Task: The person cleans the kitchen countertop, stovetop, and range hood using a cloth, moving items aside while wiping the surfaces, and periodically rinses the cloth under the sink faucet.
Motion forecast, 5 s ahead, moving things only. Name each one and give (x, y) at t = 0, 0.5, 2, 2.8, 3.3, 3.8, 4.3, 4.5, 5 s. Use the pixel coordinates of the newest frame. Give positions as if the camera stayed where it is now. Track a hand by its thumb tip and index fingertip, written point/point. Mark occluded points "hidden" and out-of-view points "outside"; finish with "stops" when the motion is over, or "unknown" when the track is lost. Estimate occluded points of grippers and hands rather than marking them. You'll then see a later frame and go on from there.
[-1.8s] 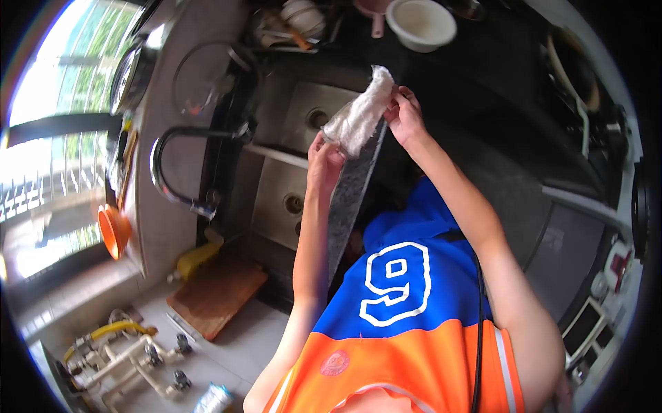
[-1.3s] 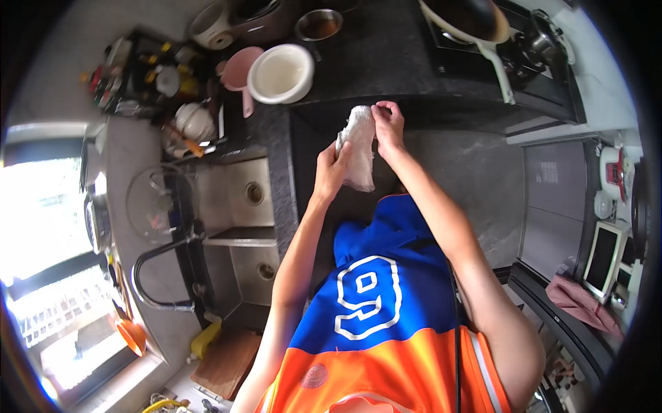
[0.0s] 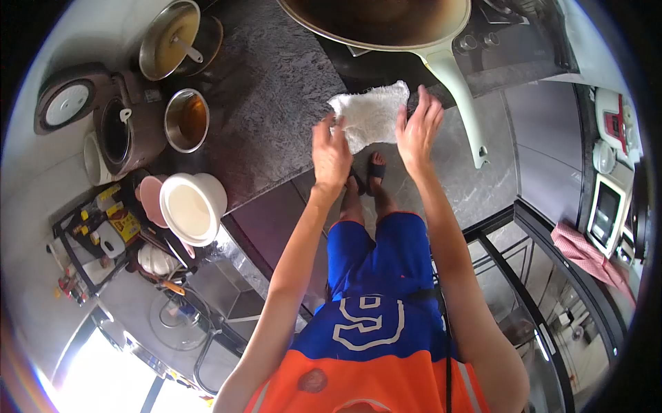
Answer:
white cleaning cloth: (369, 114) (368, 76) (478, 39) (487, 25) (490, 35) (499, 62) (432, 32) (433, 45) (355, 67)
left hand: (341, 133)/(343, 117) (369, 76)/(370, 55) (505, 73)/(494, 55) (518, 53)/(514, 41) (498, 62)/(498, 45) (517, 98)/(510, 77) (457, 50)/(443, 34) (466, 67)/(451, 44) (402, 65)/(384, 47)
right hand: (403, 107)/(418, 92) (374, 71)/(379, 54) (472, 36)/(466, 20) (493, 24)/(481, 11) (504, 37)/(497, 21) (505, 75)/(503, 56) (417, 30)/(417, 8) (429, 47)/(427, 24) (365, 56)/(354, 40)

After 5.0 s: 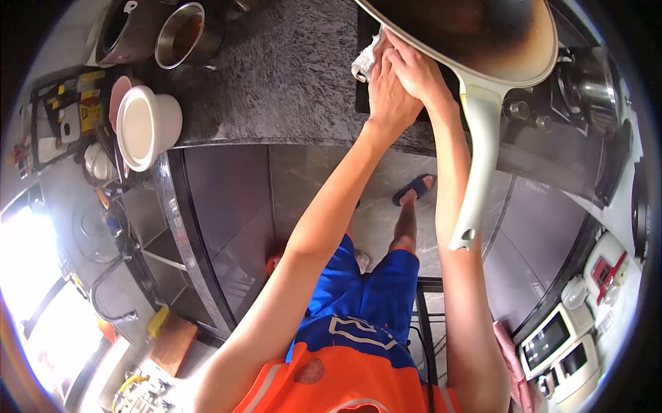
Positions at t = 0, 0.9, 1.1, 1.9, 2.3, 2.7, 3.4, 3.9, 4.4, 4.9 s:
white cleaning cloth: (370, 58) (494, 139) (518, 152) (591, 143) (594, 86) (586, 57) (584, 172) (586, 133) (571, 153) (547, 127)
left hand: (424, 82)/(415, 52) (493, 186)/(509, 154) (513, 196)/(528, 168) (593, 174)/(597, 156) (607, 116)/(608, 95) (596, 83)/(597, 65) (580, 194)/(588, 177) (582, 163)/(587, 143) (567, 182)/(573, 164) (557, 154)/(556, 132)
right hand: (389, 52)/(388, 31) (502, 147)/(516, 133) (523, 167)/(537, 150) (595, 145)/(599, 133) (587, 80)/(591, 68) (583, 52)/(586, 41) (585, 179)/(590, 164) (583, 137)/(587, 122) (563, 171)/(568, 151) (546, 143)/(549, 120)

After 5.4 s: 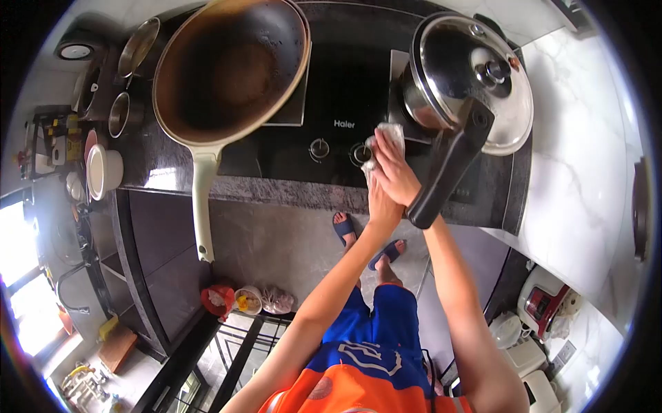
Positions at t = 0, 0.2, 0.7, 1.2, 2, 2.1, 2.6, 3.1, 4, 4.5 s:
white cleaning cloth: (385, 145) (378, 122) (359, 86) (334, 31) (385, 49) (381, 57) (310, 117) (203, 158) (229, 27) (244, 21)
left hand: (401, 188)/(396, 162) (404, 174)/(399, 147) (374, 113)/(361, 88) (351, 41)/(337, 24) (383, 69)/(402, 60) (374, 77)/(392, 67) (298, 144)/(320, 130) (223, 177)/(216, 158) (227, 29)/(240, 21) (245, 31)/(252, 30)
right hand: (376, 167)/(374, 140) (375, 144)/(367, 122) (376, 207)/(372, 177) (353, 245)/(344, 225) (348, 248)/(344, 228) (346, 250)/(340, 230) (353, 278)/(343, 262) (334, 280)/(328, 270) (282, 319)/(288, 318) (255, 298)/(261, 296)

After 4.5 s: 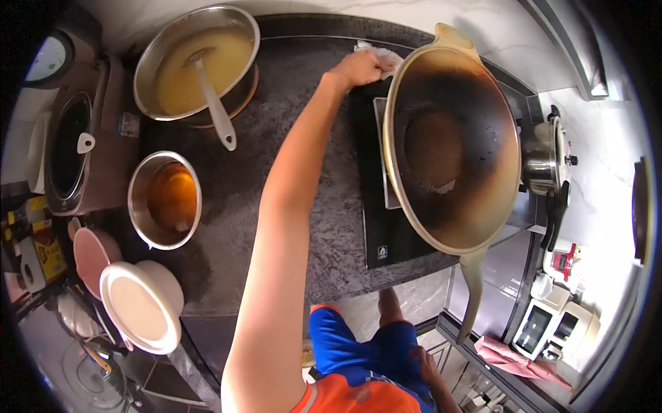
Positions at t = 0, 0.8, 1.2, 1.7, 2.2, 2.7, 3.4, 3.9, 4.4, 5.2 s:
white cleaning cloth: (380, 59) (344, 180) (354, 298) (565, 376) (587, 298) hidden hidden hidden hidden (597, 102)
left hand: (390, 76)/(386, 73) (363, 210)/(374, 200) (339, 295)/(352, 263) (549, 396)/(567, 359) (579, 316)/(591, 297) (593, 274)/(605, 264) (583, 234)/(590, 226) (556, 296)/(564, 298) (577, 268)/(584, 265) (584, 261)/(591, 255)
right hand: (422, 350)/(414, 347) (434, 341)/(430, 337) (463, 366)/(449, 361) (554, 384)/(584, 367) (586, 299)/(585, 285) (632, 172)/(631, 162) unknown

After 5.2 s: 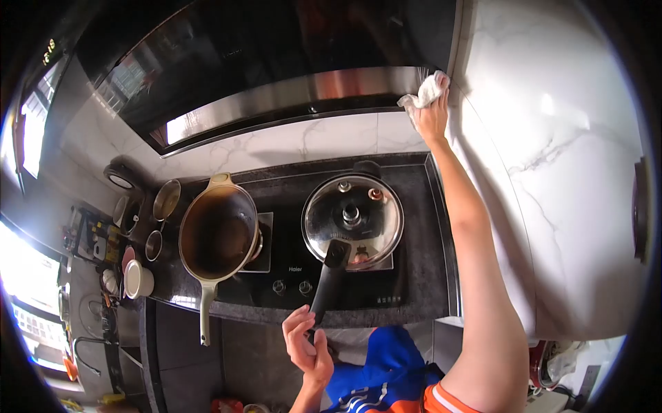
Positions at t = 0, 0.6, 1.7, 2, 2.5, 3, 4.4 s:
white cleaning cloth: (428, 91) (361, 111) (124, 261) (133, 356) (116, 375) (114, 375) (121, 374)
left hand: (321, 333)/(314, 321) (299, 329)/(289, 321) (145, 347)/(134, 332) (133, 356)/(130, 353) (117, 377)/(117, 378) (108, 368)/(110, 369) (118, 378)/(121, 375)
right hand: (415, 100)/(428, 80) (366, 120)/(344, 110) (118, 253)/(120, 252) (130, 353)/(130, 351) (105, 345)/(103, 342) (111, 355)/(112, 351) (115, 363)/(119, 366)

